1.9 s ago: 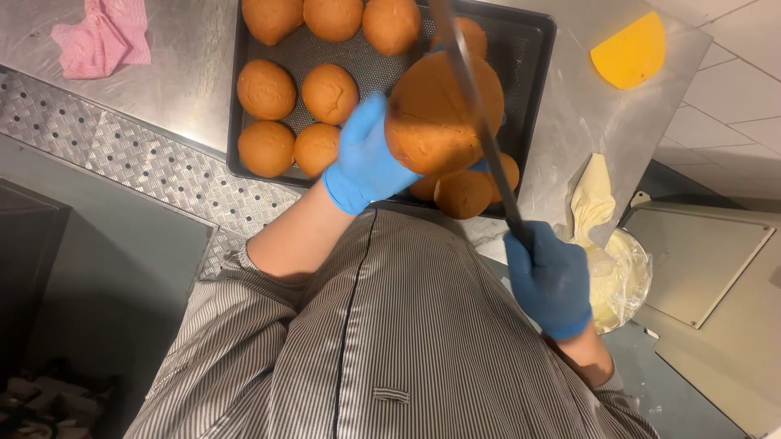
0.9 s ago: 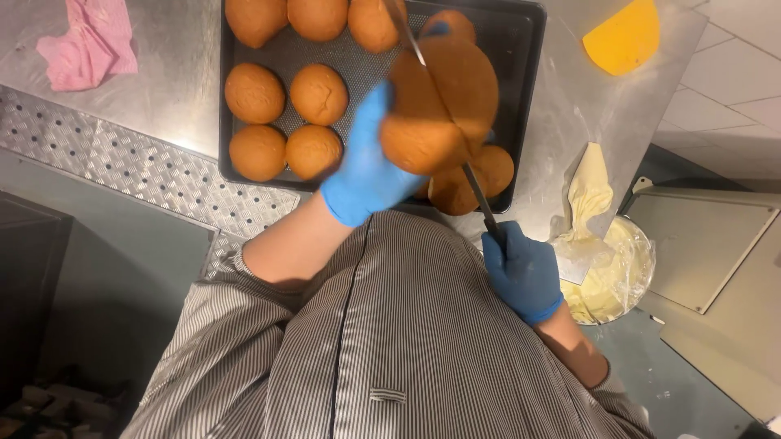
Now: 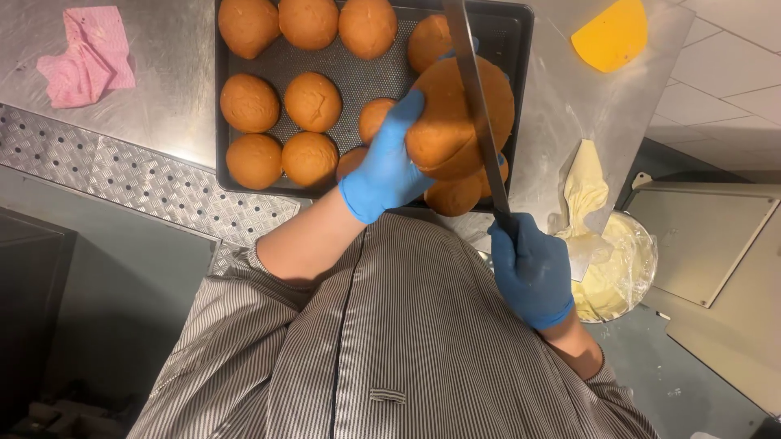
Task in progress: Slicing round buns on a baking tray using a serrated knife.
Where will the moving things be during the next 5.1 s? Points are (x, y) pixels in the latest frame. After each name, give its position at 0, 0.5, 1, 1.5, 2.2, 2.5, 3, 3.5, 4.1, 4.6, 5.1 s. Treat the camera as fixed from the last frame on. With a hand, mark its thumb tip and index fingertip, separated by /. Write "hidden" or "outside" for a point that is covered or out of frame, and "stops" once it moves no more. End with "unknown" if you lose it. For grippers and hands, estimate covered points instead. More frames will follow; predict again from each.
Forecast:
serrated knife with black handle: (480, 116) (478, 121) (470, 120) (493, 121) (581, 116) (516, 59) (473, 72) (502, 119) (469, 127) (548, 81) (422, 117)
round golden bun: (460, 116) (465, 96) (465, 98) (488, 82) (495, 54) stops
round golden bun: (249, 102) (249, 102) (249, 102) (249, 102) (249, 102) (249, 102) (249, 102) (277, 106) (308, 119) (304, 101) (391, 117)
round golden bun: (312, 101) (312, 101) (312, 101) (312, 101) (312, 101) (312, 101) (350, 103) (367, 116) stops
round golden bun: hidden hidden hidden (449, 133) (449, 133) (449, 133) (453, 124) (486, 125) stops
round golden bun with pale patch: (453, 194) (453, 194) (453, 194) (453, 194) (453, 194) (453, 194) (453, 194) (453, 194) (446, 214) (463, 174) (463, 174)
left hand: (414, 95)/(462, 87) (419, 79)/(470, 72) (408, 77)/(468, 66) (454, 66)/(456, 45) (483, 82)/(479, 53) (398, 102)/(386, 75) (372, 141)/(337, 81) (304, 109)/(255, 75) (304, 120)/(288, 110) (277, 104)/(290, 80) (329, 94)/(400, 66)
right hand: (497, 229)/(498, 224) (494, 229)/(500, 229) (491, 235)/(497, 232) (520, 222)/(516, 232) (555, 201)/(554, 196) (509, 111)/(508, 100) (465, 138)/(475, 121) (496, 211)/(502, 200) (461, 225)/(473, 224) (518, 162)/(528, 156) (465, 228)/(467, 214)

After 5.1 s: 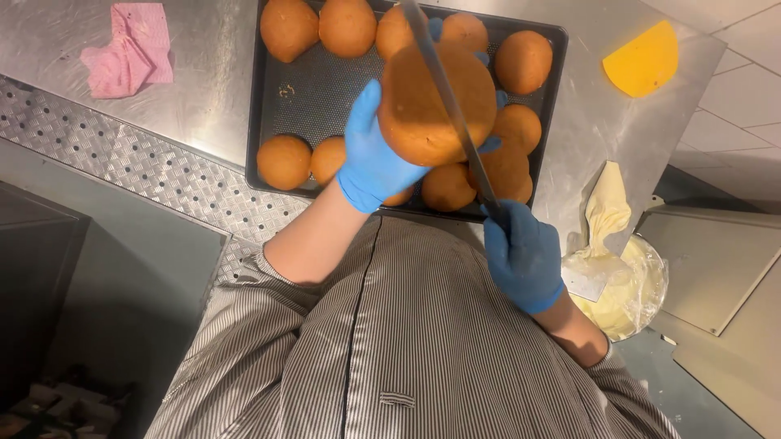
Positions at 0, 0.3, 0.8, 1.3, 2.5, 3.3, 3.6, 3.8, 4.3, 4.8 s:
serrated knife with black handle: (454, 112) (456, 116) (452, 128) (448, 128) (475, 123) (442, 128) (455, 122) (451, 125) (491, 120) (486, 118)
round golden bun: (437, 104) (439, 105) (441, 118) (451, 139) (441, 112) (430, 104) (450, 115) (445, 115) (456, 106) (475, 111)
left hand: (371, 83)/(439, 61) (380, 85)/(444, 72) (405, 123)/(434, 114) (412, 138)/(459, 114) (386, 89)/(449, 78) (370, 81)/(433, 71) (387, 94)/(449, 89) (367, 96)/(443, 77) (396, 91)/(455, 84) (430, 106)/(472, 95)
right hand: (489, 222)/(492, 208) (497, 227)/(504, 214) (487, 242)/(495, 232) (482, 235)/(492, 232) (510, 235)/(517, 235) (488, 243)/(496, 240) (489, 228)/(498, 226) (493, 235)/(501, 233) (512, 239)/(510, 225) (493, 238)/(502, 231)

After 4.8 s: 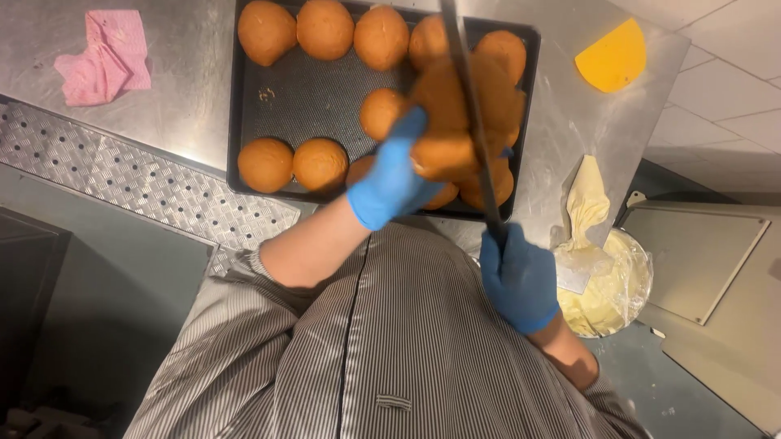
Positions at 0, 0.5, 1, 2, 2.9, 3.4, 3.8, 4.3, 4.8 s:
serrated knife with black handle: (475, 122) (457, 116) (417, 111) (545, 88) (491, 104) (461, 119) (458, 122) (453, 124) (471, 122)
round golden bun: (464, 116) (453, 108) (397, 85) (281, 80) stops
round golden bun: (384, 113) (384, 113) (393, 112) (401, 111) (449, 112) (463, 137) (461, 121) (448, 111) (450, 111)
left hand: (419, 111)/(460, 99) (401, 100)/(447, 91) (386, 110)/(349, 62) (412, 154)/(405, 91) (394, 105)/(440, 76) (421, 136)/(461, 114) (421, 128)/(459, 111) (372, 101)/(447, 87) (396, 89)/(455, 81)
right hand: (485, 241)/(494, 234) (474, 223)/(484, 222) (457, 193)/(467, 191) (526, 171)/(522, 176) (501, 195)/(496, 183) (477, 226)/(484, 218) (481, 230)/(487, 222) (483, 239)/(480, 239) (499, 235)/(505, 232)

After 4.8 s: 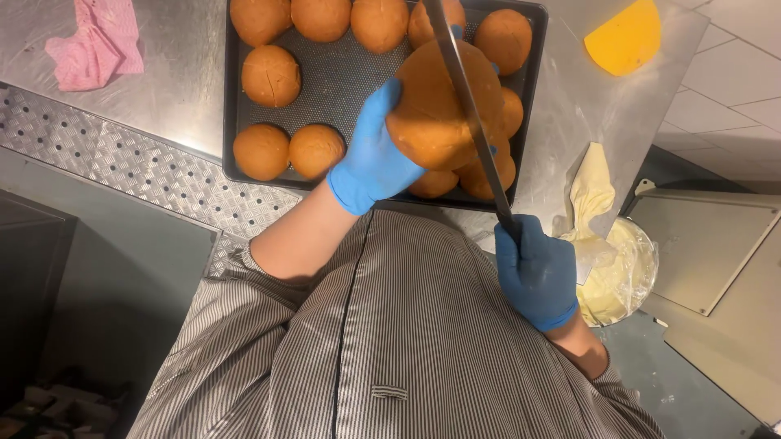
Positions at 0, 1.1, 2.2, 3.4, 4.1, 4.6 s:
serrated knife with black handle: (471, 112) (452, 115) (463, 111) (434, 109) (566, 103) (601, 106)
round golden bun: (444, 105) (445, 104) (442, 84) (410, 84) (342, 79) (342, 79)
left hand: (390, 80)/(453, 69) (383, 94)/(451, 83) (388, 69)/(446, 51) (369, 79)/(377, 56) (382, 129)/(399, 86) (440, 151)/(432, 77)
right hand: (500, 229)/(507, 226) (485, 221)/(492, 216) (492, 229)/(500, 226) (483, 207)/(488, 202) (559, 198)/(556, 190) (560, 202)/(563, 187)

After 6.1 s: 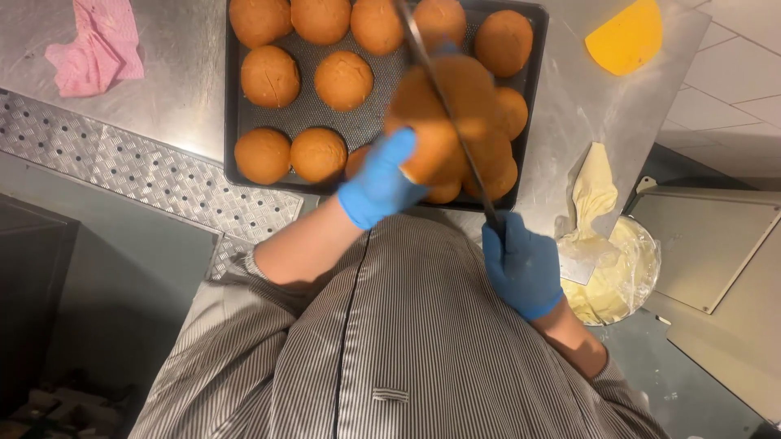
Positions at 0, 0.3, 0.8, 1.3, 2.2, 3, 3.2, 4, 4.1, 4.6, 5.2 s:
serrated knife with black handle: (450, 117) (442, 117) (456, 120) (479, 105) (450, 108) (465, 109) (485, 106) (464, 103) (470, 108) (569, 109) (587, 93)
round golden bun: (442, 119) (434, 109) (436, 102) (464, 116) (448, 109) (441, 77) (473, 101) (455, 80) (464, 86) (404, 87) (378, 81)
round golden bun with pale patch: (487, 157) (487, 157) (487, 157) (487, 157) (487, 157) (487, 157) (487, 157) (487, 157) (487, 157) (487, 157) (498, 144)
left hand: (397, 130)/(439, 107) (380, 117)/(437, 73) (374, 79)/(443, 73) (411, 92)/(461, 77) (385, 101)/(442, 82) (387, 62)/(445, 49) (420, 88)/(467, 83) (418, 85)/(436, 64) (439, 95)/(418, 52) (393, 84)/(375, 64) (471, 178)/(470, 121)
right hand: (485, 231)/(491, 222) (478, 229)/(486, 221) (512, 226)/(520, 221) (501, 219)/(510, 218) (490, 214)/(498, 210) (495, 230)/(501, 226) (495, 228)/(503, 221) (491, 206)/(501, 205) (497, 195)/(507, 197) (531, 183)/(538, 175) (511, 153)/(527, 148)

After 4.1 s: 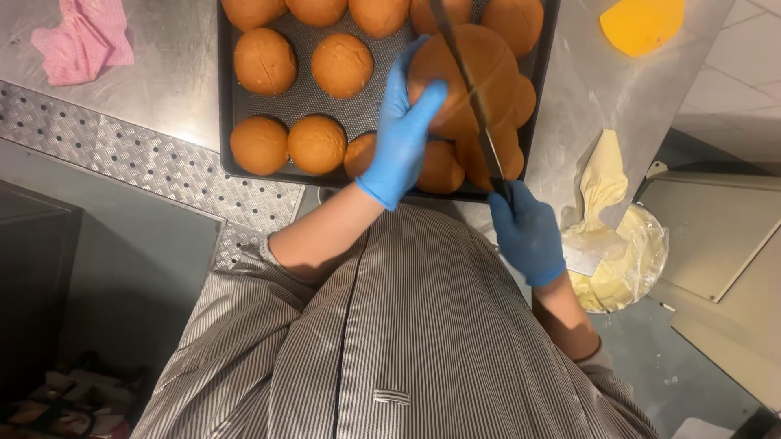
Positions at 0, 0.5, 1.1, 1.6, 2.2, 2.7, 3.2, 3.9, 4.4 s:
serrated knife with black handle: (472, 98) (580, 95) (600, 78) (561, 54) (632, 49) (600, 61) (472, 100) (437, 112) (432, 111)
round golden bun: (464, 80) (404, 73) (375, 67) stops
round golden bun: (521, 100) (521, 100) (521, 100) (510, 102) (565, 100) (593, 123) stops
round golden bun with pale patch: (488, 149) (488, 149) (496, 140) (430, 87) (383, 107) (427, 105) (457, 104) (433, 99) (443, 114)
left hand: (438, 86)/(416, 37) (392, 69)/(373, 46) (473, 171)/(473, 110) (406, 73)/(438, 70) (338, 87)/(392, 73) (372, 106)/(437, 47) (405, 118)/(461, 74) (376, 118)/(434, 77) (380, 99)/(447, 73)
right hand: (500, 191)/(511, 192) (536, 175)/(544, 166) (516, 144)/(533, 138) (514, 89)/(539, 88) (558, 96)/(591, 87) (549, 162)/(554, 156) (502, 210)/(512, 196) (488, 231)/(498, 222) (507, 223)/(517, 214)

